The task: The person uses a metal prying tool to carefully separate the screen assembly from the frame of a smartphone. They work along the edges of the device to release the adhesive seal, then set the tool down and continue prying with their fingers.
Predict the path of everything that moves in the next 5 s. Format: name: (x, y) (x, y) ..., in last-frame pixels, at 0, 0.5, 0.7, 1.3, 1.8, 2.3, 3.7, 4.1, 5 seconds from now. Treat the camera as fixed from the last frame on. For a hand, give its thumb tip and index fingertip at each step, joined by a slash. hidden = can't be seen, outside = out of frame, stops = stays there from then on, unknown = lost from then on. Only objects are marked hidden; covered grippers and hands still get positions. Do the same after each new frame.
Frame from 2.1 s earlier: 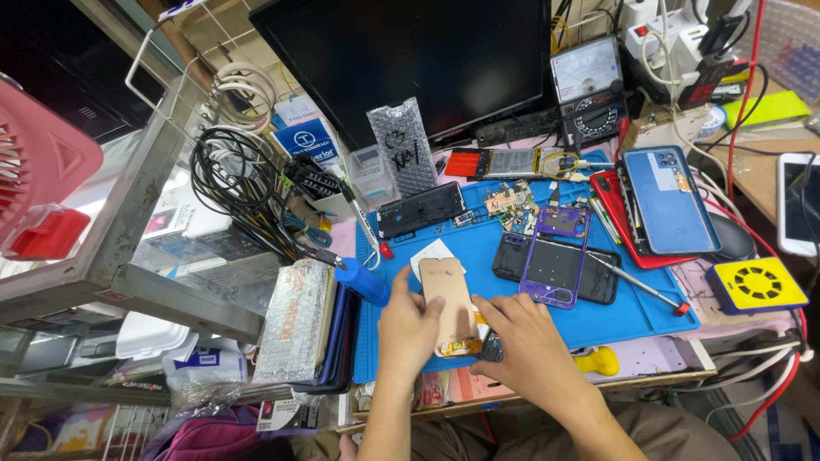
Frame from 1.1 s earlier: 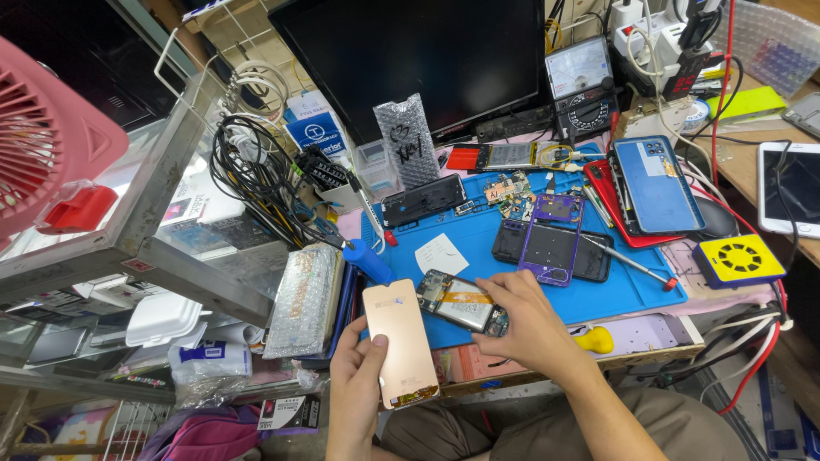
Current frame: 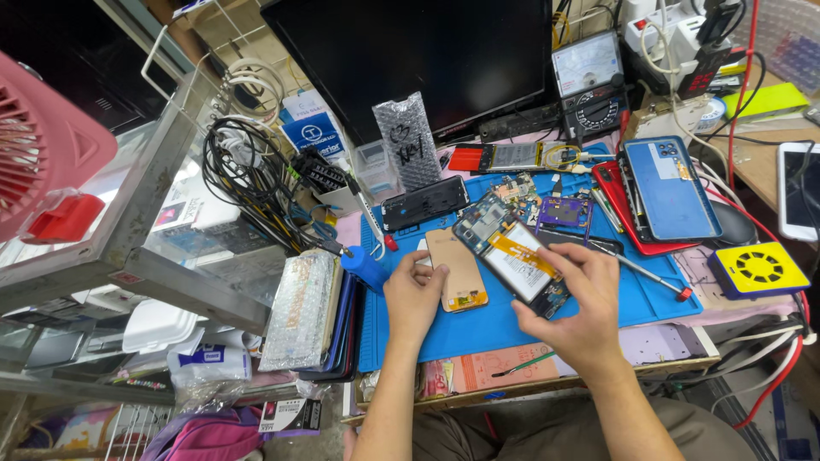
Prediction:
opened smartphone body with grey metal face: (515, 255) (499, 264) (497, 268) (444, 325) (433, 308) (434, 314) (438, 315) (438, 316) (443, 322)
left hand: (443, 268)/(428, 254) (433, 307)/(427, 301) (445, 411)/(411, 387) (383, 341)/(445, 250) (391, 279)/(436, 244) (401, 287)/(438, 255) (422, 286)/(449, 258) (414, 284)/(445, 259) (428, 293)/(451, 263)
right hand: (520, 304)/(542, 251) (507, 313)/(534, 259) (504, 314)/(531, 260) (507, 332)/(453, 330) (485, 335)/(472, 337) (481, 333)/(482, 358) (487, 337)/(495, 336) (625, 291)/(627, 304) (588, 390)/(588, 372)

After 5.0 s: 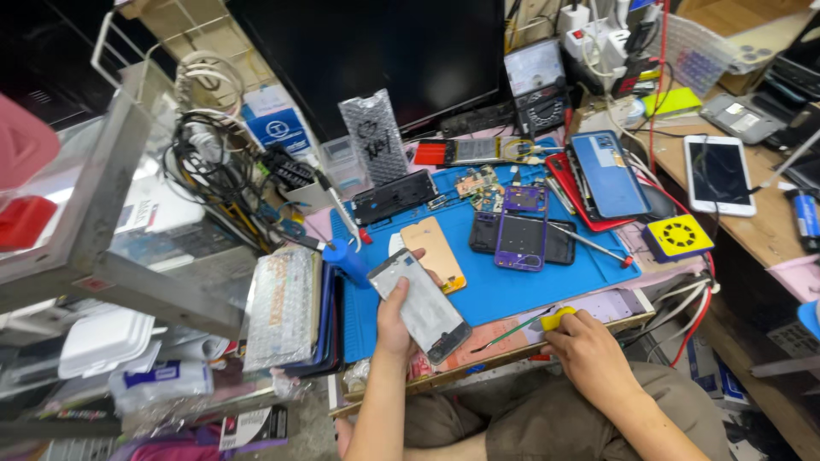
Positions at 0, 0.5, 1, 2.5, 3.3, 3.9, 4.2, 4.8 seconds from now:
opened smartphone body with grey metal face: (419, 305) (428, 318) (433, 307) hidden (457, 288) (445, 307) (439, 303) (441, 299)
thin metal prying tool: hidden hidden hidden hidden outside (504, 340) (497, 349) (495, 345)
left hand: (404, 279)/(420, 251) (434, 304)/(444, 271) (436, 291)/(444, 263) (450, 268)/(457, 252) (477, 253)/(484, 235) (448, 291)/(446, 270) (442, 287)/(441, 268) (444, 285)/(441, 265)
right hand: (547, 350)/(546, 335) (532, 344)/(530, 326) (533, 332)/(535, 319) outside outside (500, 349)/(495, 325) (494, 354)/(491, 332) (487, 344)/(488, 333)

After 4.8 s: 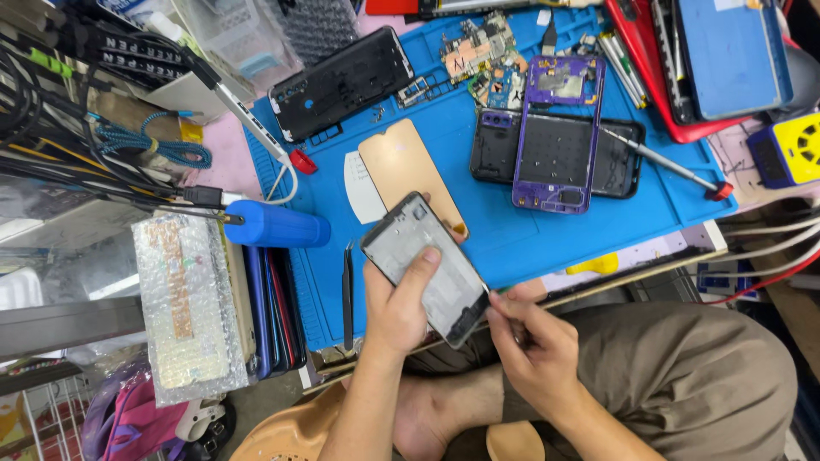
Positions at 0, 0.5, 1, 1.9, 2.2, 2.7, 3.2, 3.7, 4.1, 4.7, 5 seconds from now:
opened smartphone body with grey metal face: (428, 269) (427, 267) (456, 283) (419, 297) (400, 298) (412, 293) (434, 261) (438, 258) (437, 259) (444, 262) (444, 263)
thin metal prying tool: (505, 315) (508, 306) (530, 324) (542, 286) (540, 287) (539, 285) (526, 308) (519, 304) (513, 295) (516, 300) (516, 304)
left hand: (432, 251)/(428, 206) (436, 255)/(433, 211) (463, 266)/(462, 229) (415, 269)/(428, 249) (391, 271)/(396, 254) (392, 274)/(394, 250) (429, 232)/(360, 189) (435, 227)/(393, 191) (434, 228)/(394, 193) stops
right hand: (494, 312)/(497, 299) (496, 308)/(498, 287) (515, 319)/(518, 294) (517, 292)/(529, 256) (516, 290)/(529, 255) (516, 289)/(530, 252) (517, 312)/(519, 277) (506, 301)/(501, 274) (507, 299)/(502, 277) (508, 298)/(502, 275) (501, 291)/(496, 267)

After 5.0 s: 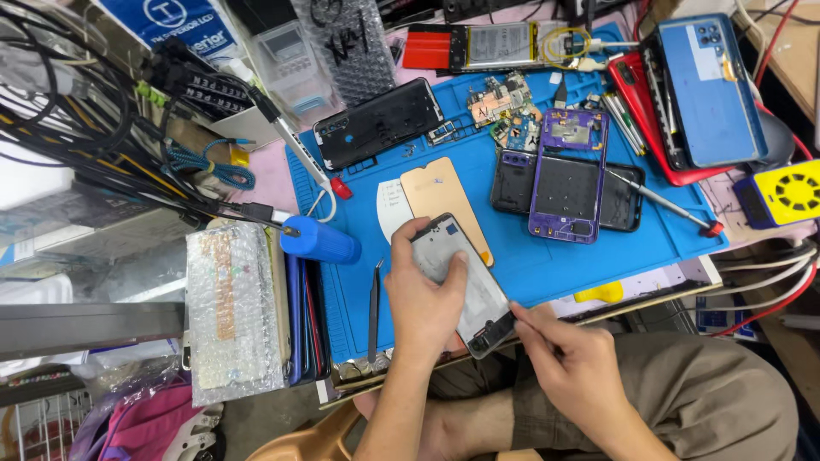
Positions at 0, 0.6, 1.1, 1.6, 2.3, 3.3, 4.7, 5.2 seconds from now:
opened smartphone body with grey metal face: (464, 284) (473, 294) (481, 304) stops
thin metal prying tool: (529, 325) (536, 332) (544, 354) (531, 327) (534, 328) (549, 348) (550, 359) (545, 355)
left hand: (460, 252)/(425, 219) (468, 266)/(430, 227) (474, 274)/(438, 237) stops
right hand: (515, 312)/(510, 290) (532, 339)/(526, 307) (548, 365)/(543, 336) (530, 337)/(528, 312) (522, 322)/(519, 301) (547, 354)/(546, 325) (562, 384)/(563, 357) (560, 386)/(554, 361)

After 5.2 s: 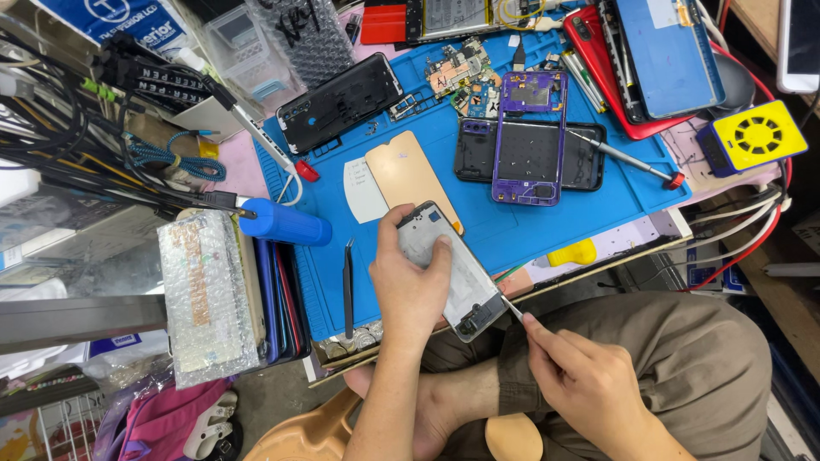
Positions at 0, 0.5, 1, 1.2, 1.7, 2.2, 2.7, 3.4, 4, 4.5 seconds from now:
thin metal prying tool: (518, 315) (515, 308) (517, 317) (515, 309) (509, 302) (512, 306) (503, 292) (484, 271) (479, 257) (475, 255)
right hand: (534, 343)/(526, 319) (524, 332)/(517, 303) (536, 346)/(528, 319) (526, 335)/(520, 310) (524, 332)/(516, 304) (521, 330)/(512, 300) (516, 321)/(505, 290) (492, 298)/(485, 272) (487, 283)/(479, 258) (490, 283)/(483, 261)

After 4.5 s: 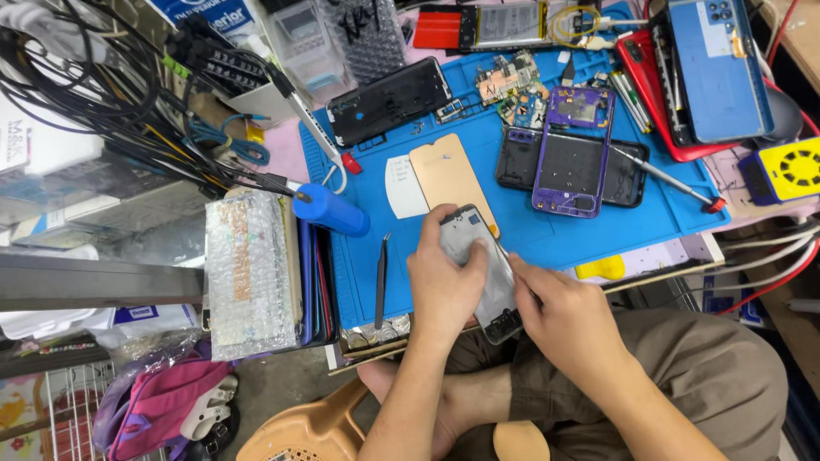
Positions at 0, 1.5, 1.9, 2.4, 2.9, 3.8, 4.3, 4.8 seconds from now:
opened smartphone body with grey metal face: (484, 273) (474, 317) (483, 354) (480, 394) (480, 398) (473, 375) (458, 273) (457, 270)
thin metal prying tool: (509, 257) (577, 374) (591, 423) (632, 440) (623, 420) (605, 398) (532, 329) (520, 304)
left hand: (479, 241)/(453, 209) (463, 295)/(416, 240) (459, 341)/(413, 266) (465, 390)/(385, 334) (474, 403)/(390, 346) (462, 354)/(391, 310) (444, 243)/(411, 215) (444, 238)/(414, 211)
right hand: (522, 286)/(516, 264) (555, 394)/(535, 367) (559, 441)/(542, 412) (591, 447)/(584, 421) (563, 441)/(572, 434) (578, 424)/(559, 403) (539, 354)/(533, 320) (530, 349)/(524, 305)

